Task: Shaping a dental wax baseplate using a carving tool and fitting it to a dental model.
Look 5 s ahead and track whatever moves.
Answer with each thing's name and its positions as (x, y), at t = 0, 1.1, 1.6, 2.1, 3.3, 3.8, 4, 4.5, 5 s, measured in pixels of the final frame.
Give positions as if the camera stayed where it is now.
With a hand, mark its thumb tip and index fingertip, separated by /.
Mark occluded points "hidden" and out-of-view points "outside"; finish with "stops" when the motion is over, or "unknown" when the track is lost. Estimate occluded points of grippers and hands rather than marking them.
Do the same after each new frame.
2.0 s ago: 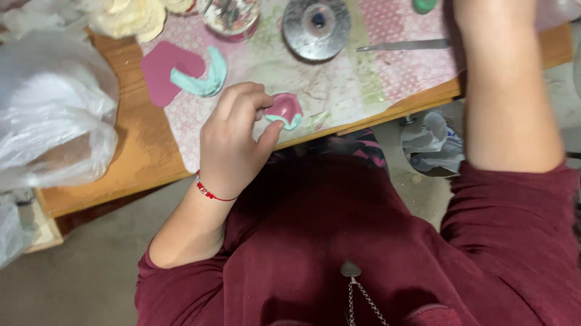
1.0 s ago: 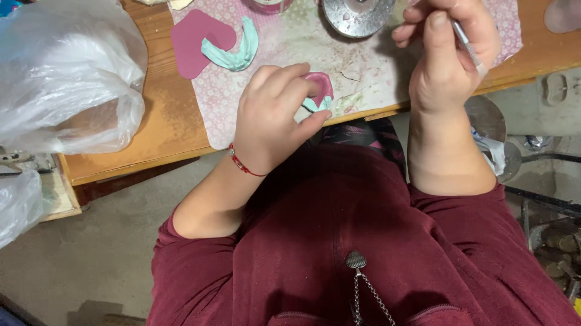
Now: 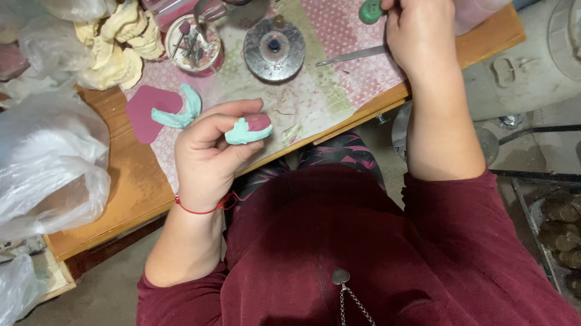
mint dental model with pink wax baseplate: (249, 129) (227, 109) (225, 107) (238, 109) (242, 113) (246, 111) (244, 114) stops
flat-handled steel scalpel: (358, 54) (358, 54) (358, 54) (358, 54) (378, 58) (327, 139) (320, 135) (321, 136) (316, 147)
translucent bottle torch with pink liquid: (477, 11) (288, 129) (290, 127) outside (453, 17) stops
left hand: (265, 141)/(254, 129) (238, 104)/(216, 81) (241, 106)/(202, 75) (252, 113)/(241, 95) (257, 122)/(248, 107) (249, 121)/(247, 105) (257, 118)/(250, 106) (251, 113)/(255, 107) (251, 119)/(252, 110)
right hand: (399, 8)/(389, 7) (272, 169)/(277, 111) (275, 162)/(280, 114) (464, 7)/outside (354, 76)/(373, 43) (280, 137)/(279, 123) (274, 129)/(299, 126) (276, 132)/(300, 129) (272, 135)/(290, 139)

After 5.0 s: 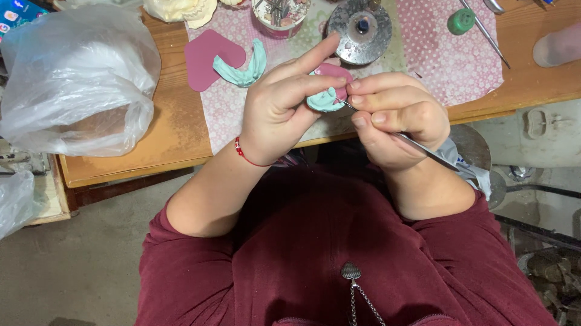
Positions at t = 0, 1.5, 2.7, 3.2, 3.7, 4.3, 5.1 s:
mint dental model with pink wax baseplate: (329, 88) (332, 88) (332, 78) (306, 67) (334, 91) (320, 98) (317, 96)
thin metal wax carving tool: (479, 26) (479, 26) (479, 26) (479, 26) (479, 26) (479, 26) (455, 34)
flat-handled steel scalpel: (404, 139) (461, 134) (461, 130) (322, 189) (496, 149) (455, 106) (395, 42)
left hand: (334, 92)/(343, 83) (336, 102)/(346, 86) (335, 82)/(346, 77) (321, 72)/(308, 59) (344, 93)/(330, 89) (299, 111)/(323, 93) (326, 114)/(318, 101)
right hand: (357, 114)/(380, 123) (399, 144)/(419, 133) (394, 134)/(412, 121) (302, 201)/(312, 175) (497, 130)/(508, 133) (460, 86)/(451, 87) (499, 50)/(489, 40)

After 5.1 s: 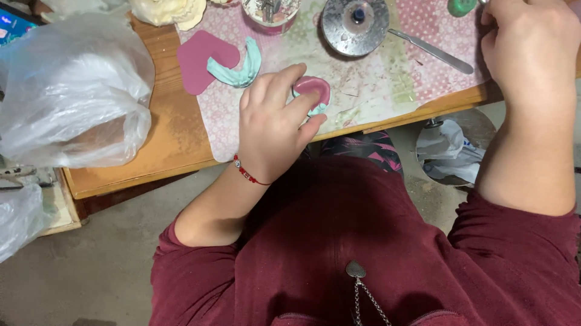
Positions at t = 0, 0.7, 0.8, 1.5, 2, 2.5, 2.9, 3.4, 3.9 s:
thin metal wax carving tool: (478, 32) (434, 29) (437, 36) (437, 36) (438, 38) stops
left hand: (323, 112)/(314, 100) (311, 123)/(311, 106) (308, 121)/(311, 105) (309, 117)/(311, 105) stops
right hand: (500, 32)/(489, 23) (436, 24)/(426, 15) (438, 24)/(428, 26) (446, 24)/(422, 26) (445, 26)/(422, 27) (443, 27)/(423, 29) (440, 29)/(423, 30) stops

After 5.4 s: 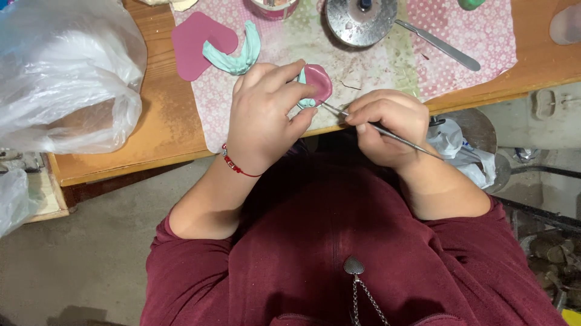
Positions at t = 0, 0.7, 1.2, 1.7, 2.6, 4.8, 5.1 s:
mint dental model with pink wax baseplate: (314, 86) (314, 87) (314, 87) (314, 88) (314, 88) (105, 106) hidden
thin metal wax carving tool: (383, 131) (389, 115) (424, 79) (426, 41) (391, 96) hidden outside
left hand: (312, 107)/(316, 94) (310, 107)/(314, 95) (308, 106)/(313, 96) (318, 112)/(310, 102) (315, 108)/(312, 101) (130, 124)/(113, 118) (117, 70)/(120, 87)
right hand: (356, 116)/(351, 124) (365, 100)/(362, 105) (394, 65)/(391, 66) (418, 27)/(406, 17) (374, 88)/(357, 95) unknown

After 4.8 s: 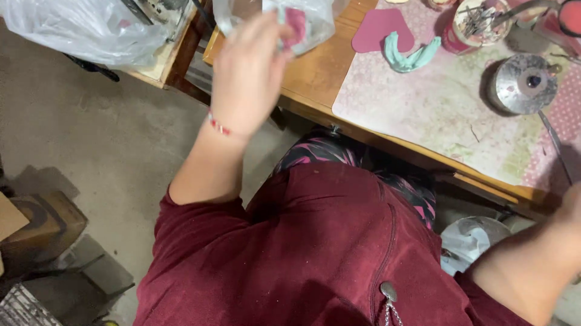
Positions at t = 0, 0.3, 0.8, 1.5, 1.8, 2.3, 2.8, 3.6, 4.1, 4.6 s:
flat pink wax sheet: (381, 29) (381, 29) (381, 29) (355, 42) (355, 38) (459, 136) (555, 84) (555, 78) (538, 84) (514, 70)
mint horseshoe-shaped dental model: (409, 59) (409, 59) (409, 59) (409, 59) (409, 59) (409, 59) (421, 106) (436, 119) stops
left hand: (292, 51)/(290, 39) (286, 13)/(278, 27) (339, 59)/(341, 47) (366, 46)/(362, 20) (327, 44)/(352, 15) (433, 121)/(441, 82) (401, 108)/(409, 105) (515, 52)/(508, 44) (523, 54)/(490, 63) (499, 45)/(488, 59)

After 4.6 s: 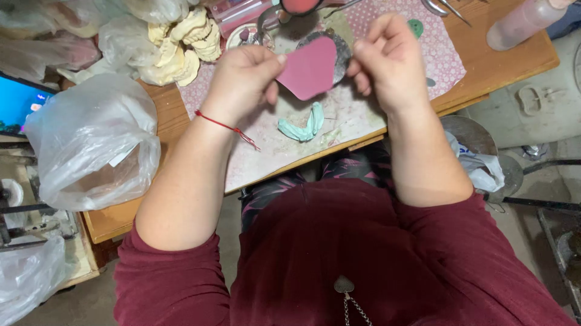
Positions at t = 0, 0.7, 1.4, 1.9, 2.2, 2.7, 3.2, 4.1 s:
flat pink wax sheet: (309, 68) (318, 58) (352, 28) (323, 55) (325, 49) (317, 63) (308, 61) (347, 38)
left hand: (285, 59)/(286, 75) (290, 61)/(289, 61) (276, 58)/(265, 48) (278, 55)/(260, 54) (284, 53)/(268, 74) (297, 68)/(294, 83) (290, 65)/(288, 81) (295, 62)/(291, 52)
right hand: (355, 43)/(368, 42) (379, 47)/(359, 48) (378, 40)/(396, 39) (349, 62)/(369, 55) (351, 54)/(371, 51) (343, 67)/(361, 59) (357, 45)/(375, 44) (371, 42)/(385, 34)

